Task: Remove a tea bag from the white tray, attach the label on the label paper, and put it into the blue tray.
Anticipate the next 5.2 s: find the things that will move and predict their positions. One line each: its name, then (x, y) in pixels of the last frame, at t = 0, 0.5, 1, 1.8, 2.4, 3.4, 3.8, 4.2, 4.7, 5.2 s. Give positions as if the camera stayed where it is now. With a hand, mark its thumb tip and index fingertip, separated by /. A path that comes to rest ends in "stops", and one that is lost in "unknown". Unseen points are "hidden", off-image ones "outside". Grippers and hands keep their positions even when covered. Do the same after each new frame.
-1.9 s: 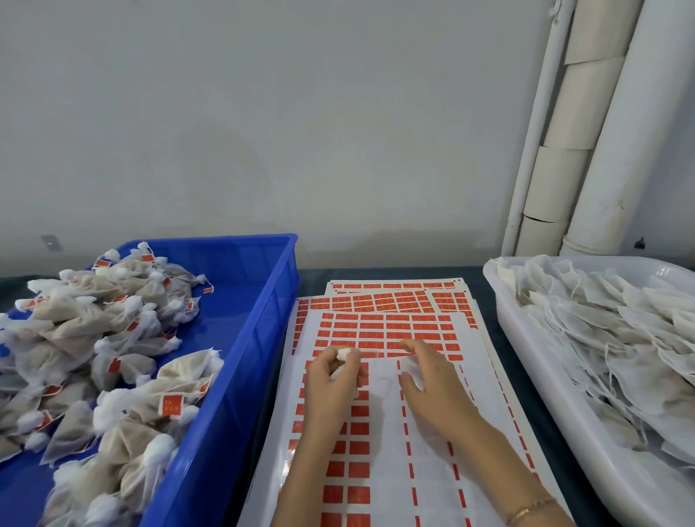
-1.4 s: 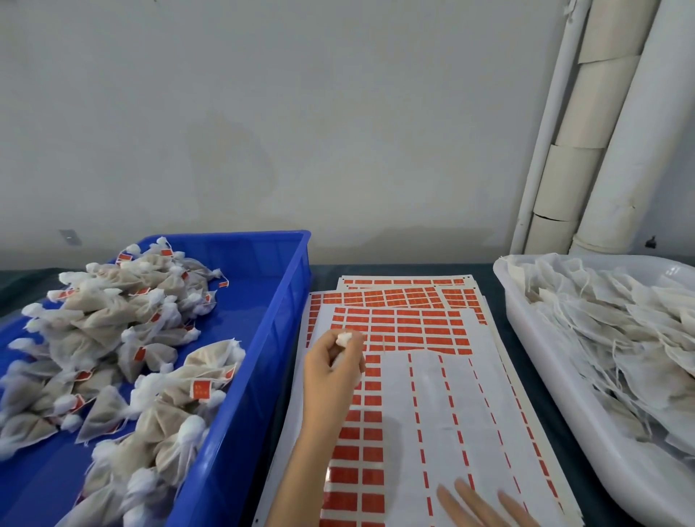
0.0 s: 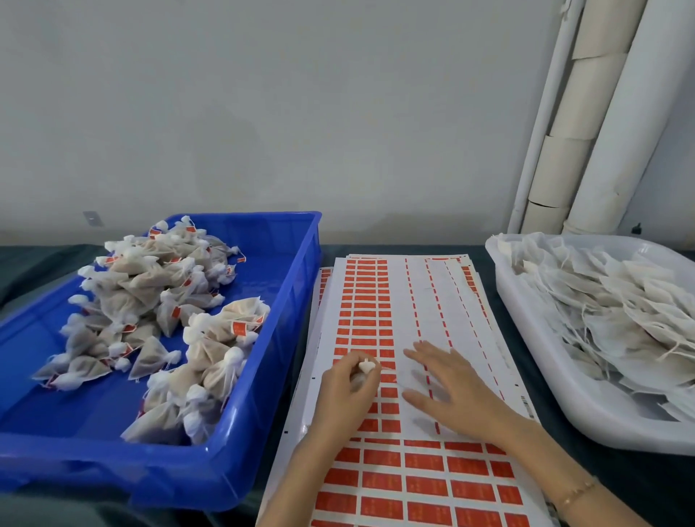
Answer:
partly used sheet of red labels: (407, 335) (407, 335) (416, 330) (420, 328) (423, 328) (409, 298) (412, 295) (416, 301) (402, 312) (403, 314)
white drawstring tea bag: (363, 372) (347, 375) (368, 381) (363, 376) (366, 380) (360, 370) (376, 369) (392, 367) (346, 375) (344, 377)
red sticker label: (391, 426) (391, 426) (406, 397) hidden hidden (399, 361) (416, 358) (413, 362) (386, 377) (383, 377)
left hand: (380, 361)/(382, 361) (375, 373)/(386, 362) (415, 409)/(404, 379) (404, 395)/(397, 372) (407, 402)/(402, 383) (400, 385)/(387, 347) (418, 358)/(400, 341) (413, 385)/(405, 376) (398, 383)/(388, 368) (398, 384)/(389, 368)
right hand: (399, 392)/(399, 346) (403, 431)/(390, 393) (422, 392)/(419, 377) (414, 404)/(416, 377) (412, 410)/(414, 383) (415, 365)/(412, 362) (447, 362)/(450, 357) (432, 352)/(430, 353) (398, 377)/(402, 351) (404, 375)/(397, 365)

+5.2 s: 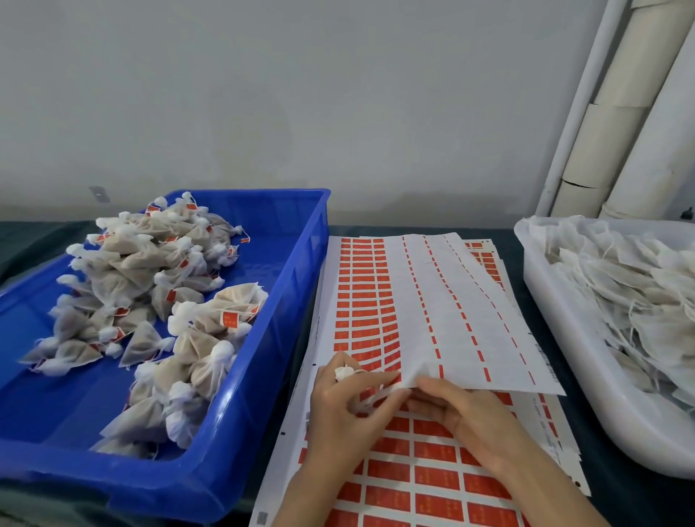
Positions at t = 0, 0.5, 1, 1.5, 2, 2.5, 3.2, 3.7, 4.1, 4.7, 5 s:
white drawstring tea bag: (346, 379) (346, 377) (344, 380) (349, 380) (347, 382) (350, 381) (316, 381) (326, 379) (341, 373) (347, 379) (357, 390)
red sticker label: (392, 379) (393, 382) (394, 384) (395, 386) (393, 386) (392, 389) (362, 370) (375, 371) (394, 378) (415, 368) (425, 360)
red sticker label: hidden hidden hidden hidden hidden hidden (392, 366) (391, 386) hidden hidden hidden
left hand: (410, 391)/(399, 371) (402, 386)/(397, 383) (387, 379)/(384, 384) (407, 395)/(399, 375) (406, 392)/(396, 370) (401, 390)/(398, 387) (353, 357)/(354, 358) (372, 364)/(369, 360) (375, 371)/(387, 362) (377, 363)/(369, 351) (392, 376)/(389, 372)
right hand: (417, 380)/(408, 365) (410, 387)/(410, 371) (406, 387)/(419, 373) (408, 389)/(419, 356) (410, 385)/(420, 353) (409, 384)/(423, 357) (409, 384)/(413, 368) (399, 411)/(399, 404) (383, 387)/(386, 353) (414, 352)/(387, 380) (423, 343)/(404, 366)

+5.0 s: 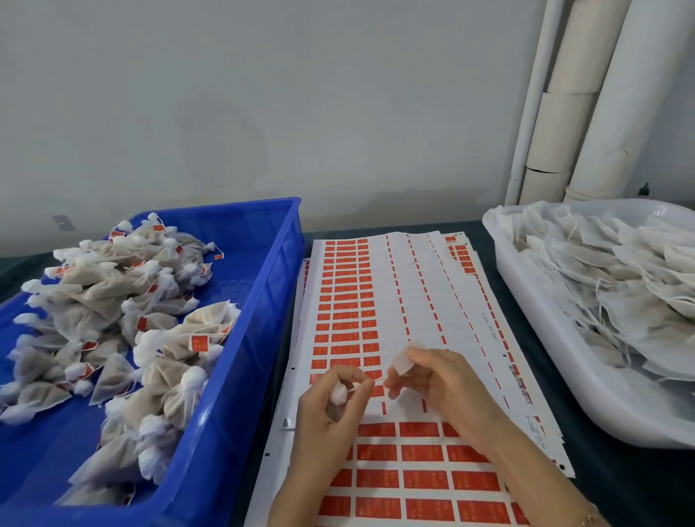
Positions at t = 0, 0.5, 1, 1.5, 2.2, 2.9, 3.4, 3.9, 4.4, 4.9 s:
red sticker label: (403, 362) (390, 378) (386, 393) (374, 385) (373, 382) (383, 390) (372, 384) (369, 385) (376, 389) (382, 385)
left hand: (371, 382)/(369, 378) (390, 399)/(384, 391) (380, 389)/(375, 382) (368, 381)/(365, 380) (365, 379)/(364, 380) (372, 377)/(382, 386) (360, 376)/(368, 382) (355, 374)/(363, 378) (368, 379)/(375, 376) (379, 387)/(379, 381)
right hand: (400, 345)/(383, 371) (380, 379)/(385, 379) (382, 383)/(384, 382) (402, 353)/(395, 354) (370, 397)/(373, 344) (384, 375)/(384, 369) (379, 385)/(375, 374) (373, 393)/(367, 383) (372, 384)/(375, 362) (376, 379)/(377, 381)

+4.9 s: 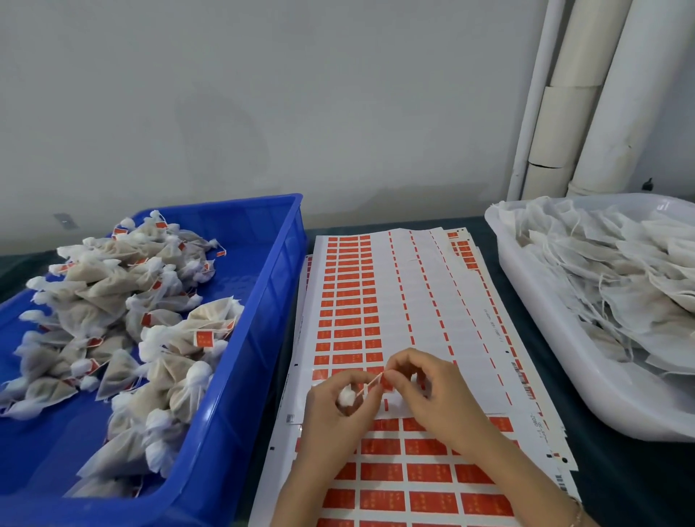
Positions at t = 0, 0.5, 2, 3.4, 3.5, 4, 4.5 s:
white drawstring tea bag: (347, 400) (365, 394) (139, 409) stops
white drawstring tea bag: hidden hidden hidden (577, 256) (579, 261) (534, 255) (396, 372)
left hand: (383, 382)/(382, 376) (367, 374)/(359, 356) (510, 292)/(520, 274) (557, 247)/(560, 251) (567, 236)/(567, 240) (513, 218)/(522, 221) (385, 330)/(390, 336)
right hand: (380, 374)/(381, 376) (374, 374)/(372, 360) (528, 310)/(518, 306) (582, 271)/(587, 269) (596, 256)/(593, 257) (558, 215)/(554, 215) (395, 343)/(404, 324)

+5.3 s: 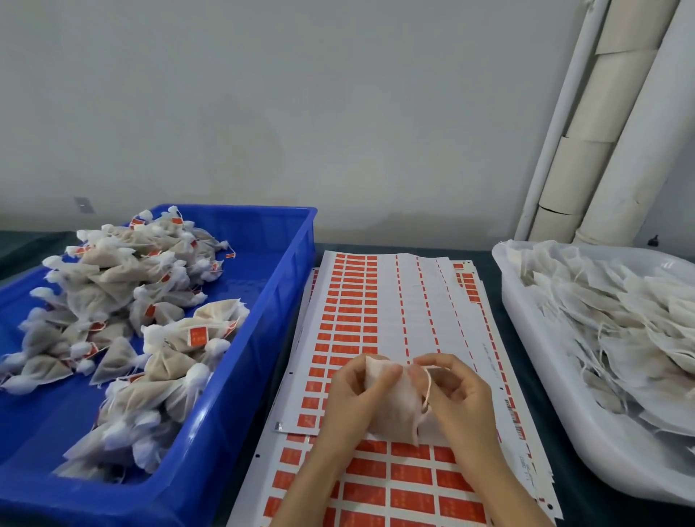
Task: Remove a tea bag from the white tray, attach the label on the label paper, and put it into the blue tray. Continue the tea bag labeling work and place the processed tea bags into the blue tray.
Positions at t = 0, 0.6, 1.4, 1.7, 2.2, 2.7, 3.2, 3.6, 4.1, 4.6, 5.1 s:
white drawstring tea bag: (393, 402) (386, 407) (377, 401) (378, 400) (375, 381) (378, 375) (386, 387) (395, 397) (386, 398) (390, 397) (392, 405)
left hand: (402, 367)/(392, 361) (409, 369)/(410, 368) (368, 362)/(386, 375) (378, 362)/(400, 386) (394, 367)/(402, 362) (394, 376)/(392, 346) (376, 367)/(380, 360) (394, 372)/(404, 374) (380, 365)/(395, 374) (388, 367)/(400, 371) (394, 375)/(401, 377)
right hand: (409, 370)/(414, 361) (415, 369)/(411, 367) (443, 356)/(432, 363) (466, 347)/(449, 345) (464, 355)/(451, 364) (388, 400)/(380, 400) (398, 376)/(400, 362) (406, 375)/(406, 366) (404, 389)/(401, 383) stops

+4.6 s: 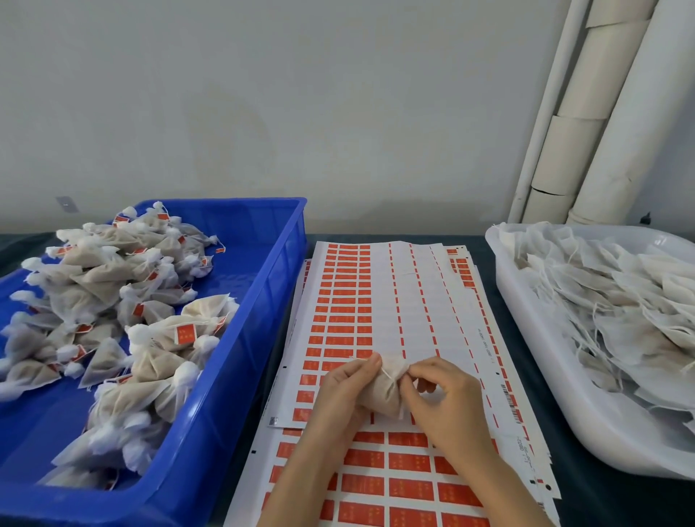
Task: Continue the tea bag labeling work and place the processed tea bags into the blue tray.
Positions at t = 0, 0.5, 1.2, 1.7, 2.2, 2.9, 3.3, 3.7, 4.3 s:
white drawstring tea bag: (386, 387) (388, 395) (383, 414) (388, 406) (378, 399) (380, 394) (361, 388) (305, 371) (330, 391)
left hand: (383, 356)/(395, 360) (389, 365)/(397, 366) (395, 369)/(408, 367) (408, 362)/(410, 353) (390, 369)/(385, 369) (404, 367)/(396, 370) (373, 355)/(375, 360) (320, 351)/(323, 339) (382, 414)/(366, 374)
right hand: (394, 380)/(394, 372) (397, 380)/(396, 369) (384, 398)/(383, 384) (380, 388)/(387, 372) (393, 378)/(398, 376) (417, 361)/(423, 360) (397, 372)/(401, 370) (369, 398)/(375, 363) (373, 418)/(372, 361)

